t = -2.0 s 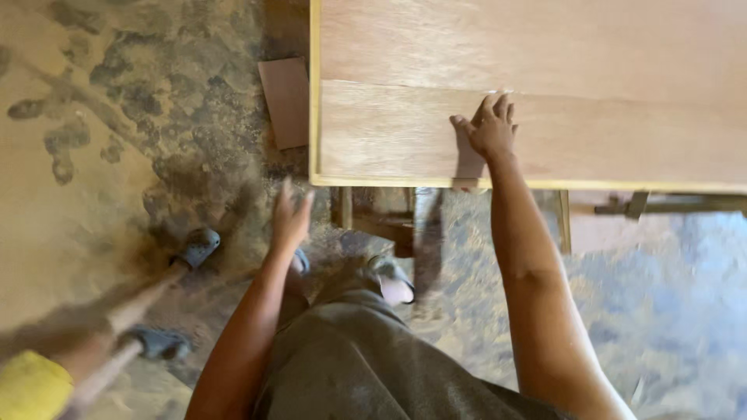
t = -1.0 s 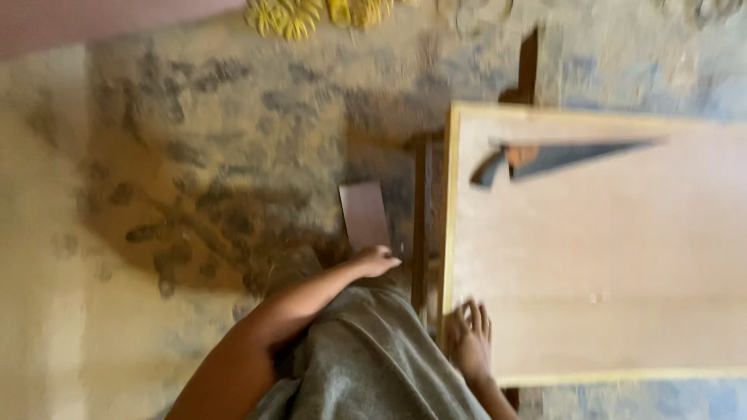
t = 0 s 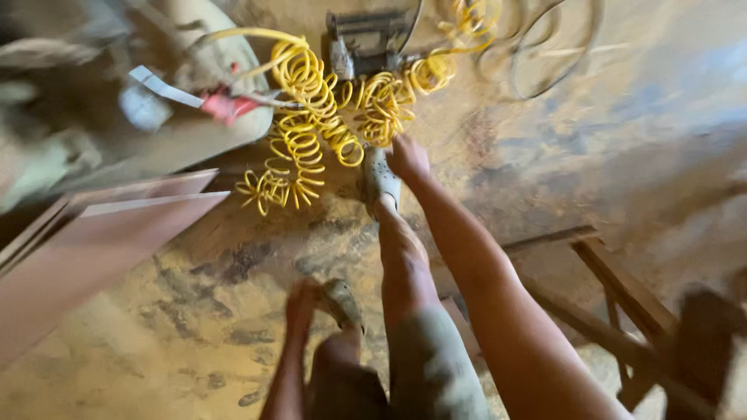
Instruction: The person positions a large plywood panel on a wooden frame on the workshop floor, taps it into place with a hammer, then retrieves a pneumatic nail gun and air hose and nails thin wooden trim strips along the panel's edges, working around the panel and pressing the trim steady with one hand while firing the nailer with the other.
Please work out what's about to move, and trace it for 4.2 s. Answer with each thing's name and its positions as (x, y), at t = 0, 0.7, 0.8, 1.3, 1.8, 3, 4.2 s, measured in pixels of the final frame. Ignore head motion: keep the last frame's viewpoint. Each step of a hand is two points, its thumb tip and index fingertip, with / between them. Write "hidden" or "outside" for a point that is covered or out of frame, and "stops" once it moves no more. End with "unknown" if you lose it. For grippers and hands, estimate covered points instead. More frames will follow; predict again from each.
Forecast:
pneumatic nail gun: (364, 42) (389, 78) (415, 82) (298, 336) outside (166, 276) (120, 370)
yellow coiled air hose: (338, 117) (338, 117) (338, 119) (238, 264) (216, 344) (89, 305) outside
left hand: (315, 277)/(321, 277) (369, 315)/(363, 303) (372, 302)/(365, 288) (351, 244)/(309, 239) (246, 338)/(233, 370) (78, 240)/(76, 237) outside
right hand: (380, 144)/(386, 130) (406, 119)/(415, 107) (422, 123)/(439, 115) (388, 152)/(385, 165) (247, 224)/(260, 239) (282, 188)/(292, 192) (273, 290)/(286, 305)

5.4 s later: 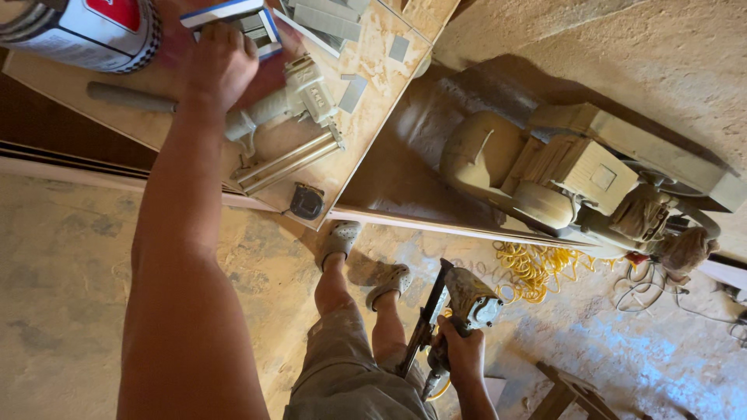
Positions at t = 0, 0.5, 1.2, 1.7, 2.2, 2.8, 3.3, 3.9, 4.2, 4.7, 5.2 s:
pneumatic nail gun: (455, 317) (452, 322) (443, 323) (442, 320) (440, 315) (437, 315) (426, 304) (466, 416) outside outside outside
yellow coiled air hose: (535, 268) (529, 269) (530, 271) (530, 271) (529, 269) (529, 271) (546, 280) (573, 296) (583, 311) (575, 290) (574, 283)
blue and white nail box: (236, 30) (231, 19) (233, 22) (234, 29) (229, 34) (220, 33) hidden hidden hidden hidden hidden
strip of nails: hidden hidden hidden hidden hidden hidden (348, 182) (509, 379) outside outside outside
left hand: (246, 37)/(233, 38) (235, 29)/(228, 26) (232, 25)/(224, 25) (226, 41)/(224, 34) (208, 35)/(206, 33) (191, 21)/(193, 22) (332, 200)/(329, 203) (501, 368)/(505, 367) outside (544, 418)/(548, 410) (489, 418)/(477, 401)
right hand: (442, 319)/(440, 333) (438, 322)/(437, 339) (429, 324)/(428, 342) (428, 321)/(429, 338) (425, 319)/(426, 337) (423, 319)/(423, 334) (411, 315)/(411, 317) outside/(447, 406) outside outside/(491, 409) outside

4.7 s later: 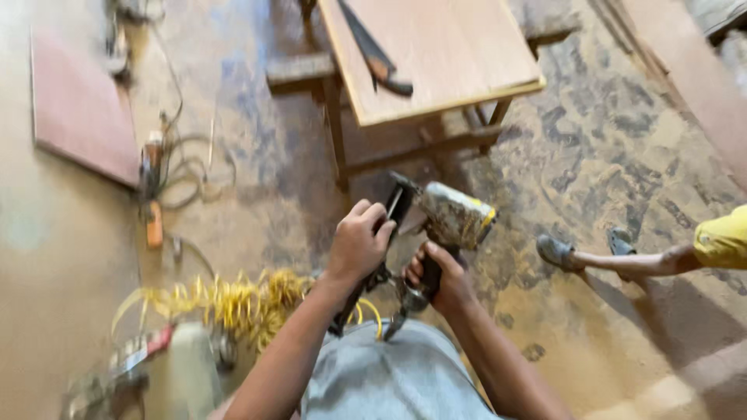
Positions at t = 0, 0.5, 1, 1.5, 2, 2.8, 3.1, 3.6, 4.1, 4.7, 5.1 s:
pneumatic nail gun: (423, 236) (452, 252) (476, 262) (532, 245) (593, 213) (522, 171) (519, 170) (533, 125) (491, 86) (495, 95) (522, 132)
yellow coiled air hose: (257, 306) (252, 291) (246, 302) (273, 289) (311, 263) (370, 246) (364, 255) (384, 240) (414, 220) (417, 227) (418, 242)
strip of nails: (392, 205) (438, 211) (466, 232) (533, 214) hidden hidden hidden hidden hidden hidden hidden
left hand: (391, 222)/(381, 222) (433, 223)/(428, 238) (438, 219)/(429, 228) (394, 211)/(423, 218) (485, 201)/(491, 212) (442, 179)/(434, 193) (428, 184)/(422, 199) (450, 173)/(444, 184) (468, 161)/(462, 173) (470, 161)/(468, 174) (474, 166)/(473, 173)
right hand: (433, 246)/(424, 256) (472, 252)/(454, 265) (504, 255)/(491, 264) (565, 254)/(547, 259) (591, 221)/(583, 231) (526, 178)/(531, 178) (527, 175)/(529, 175) (543, 131)/(538, 132) (494, 97)/(486, 96) (500, 106)/(489, 108) (532, 140)/(517, 143)

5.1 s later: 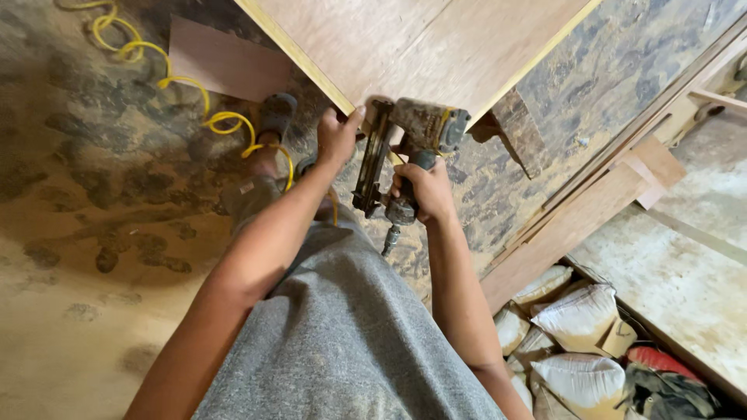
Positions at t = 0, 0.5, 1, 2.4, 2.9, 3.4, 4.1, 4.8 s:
pneumatic nail gun: (409, 149) (421, 136) (420, 140) (420, 136) (413, 145) (440, 227) (401, 215) (428, 108)
yellow coiled air hose: (187, 84) (243, 110) (242, 113) (240, 113) (219, 105) (180, 87) (163, 44) outside
left hand: (362, 109)/(357, 111) (375, 107)/(367, 104) (378, 107)/(374, 110) (400, 128)/(382, 110) (387, 117)/(372, 103) (381, 139)/(348, 116) (366, 115)/(350, 110) (241, 57)/(221, 32)
right hand: (400, 166)/(395, 150) (417, 155)/(414, 147) (416, 158)/(421, 150) (414, 153)/(415, 149) (412, 163)/(414, 155) (438, 237)/(434, 225) (399, 224)/(401, 225) (423, 118)/(420, 120)

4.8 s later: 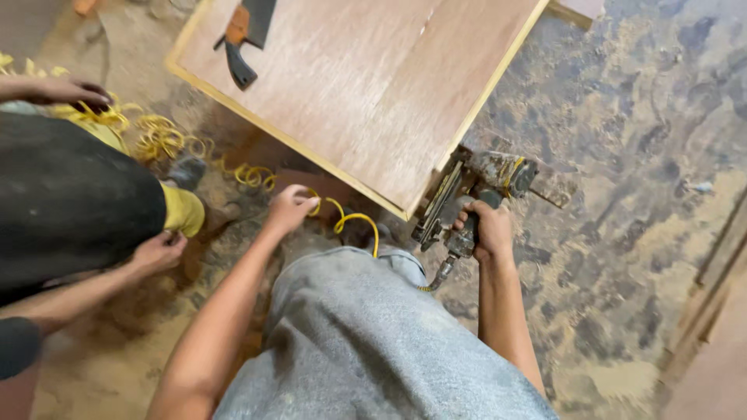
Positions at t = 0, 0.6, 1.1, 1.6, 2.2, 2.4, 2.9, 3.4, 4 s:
pneumatic nail gun: (473, 196) (447, 184) (448, 182) (348, 129) (323, 30) (349, 22) (347, 65) (326, 73) (339, 33)
yellow coiled air hose: (193, 149) (169, 142) (161, 140) (107, 119) (194, 59) (203, 6) (271, 80) hidden hidden
left hand: (319, 199)/(308, 188) (264, 192)/(251, 171) (266, 192)/(258, 170) (206, 130)/(201, 115) (145, 85)/(145, 79) (158, 58)/(160, 50) outside outside outside
right hand: (471, 205)/(468, 208) (441, 192)/(442, 194) (438, 179)/(438, 182) (336, 145)/(338, 146) (297, 44)/(300, 43) (327, 26)/(333, 25) (333, 58)/(337, 66) (316, 58)/(324, 81) (333, 20)/(334, 39)

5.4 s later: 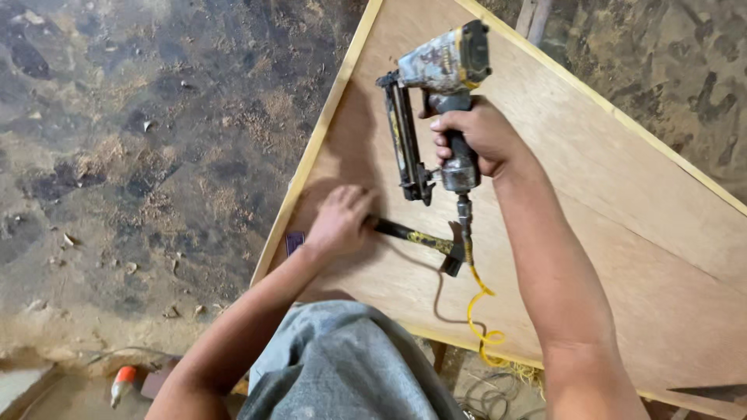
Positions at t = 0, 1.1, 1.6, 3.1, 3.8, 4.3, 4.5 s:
pneumatic nail gun: (434, 103) (430, 136) (431, 135) (445, 127) (460, 143) (470, 152) (474, 157)
yellow coiled air hose: (488, 336) (458, 330) (459, 331) (480, 345) (485, 346) (488, 350) (489, 352)
left hand: (368, 217)/(371, 191) (392, 161)/(386, 149) (394, 160)/(388, 146) (413, 152)/(399, 130) (428, 164)/(414, 143) (438, 172)/(426, 150) (443, 175)/(430, 153)
right hand: (437, 124)/(426, 117) (420, 150)/(415, 145) (422, 148)/(417, 145) (441, 133)/(438, 133) (458, 147)/(462, 149) (471, 156)/(471, 157) (475, 160)/(476, 160)

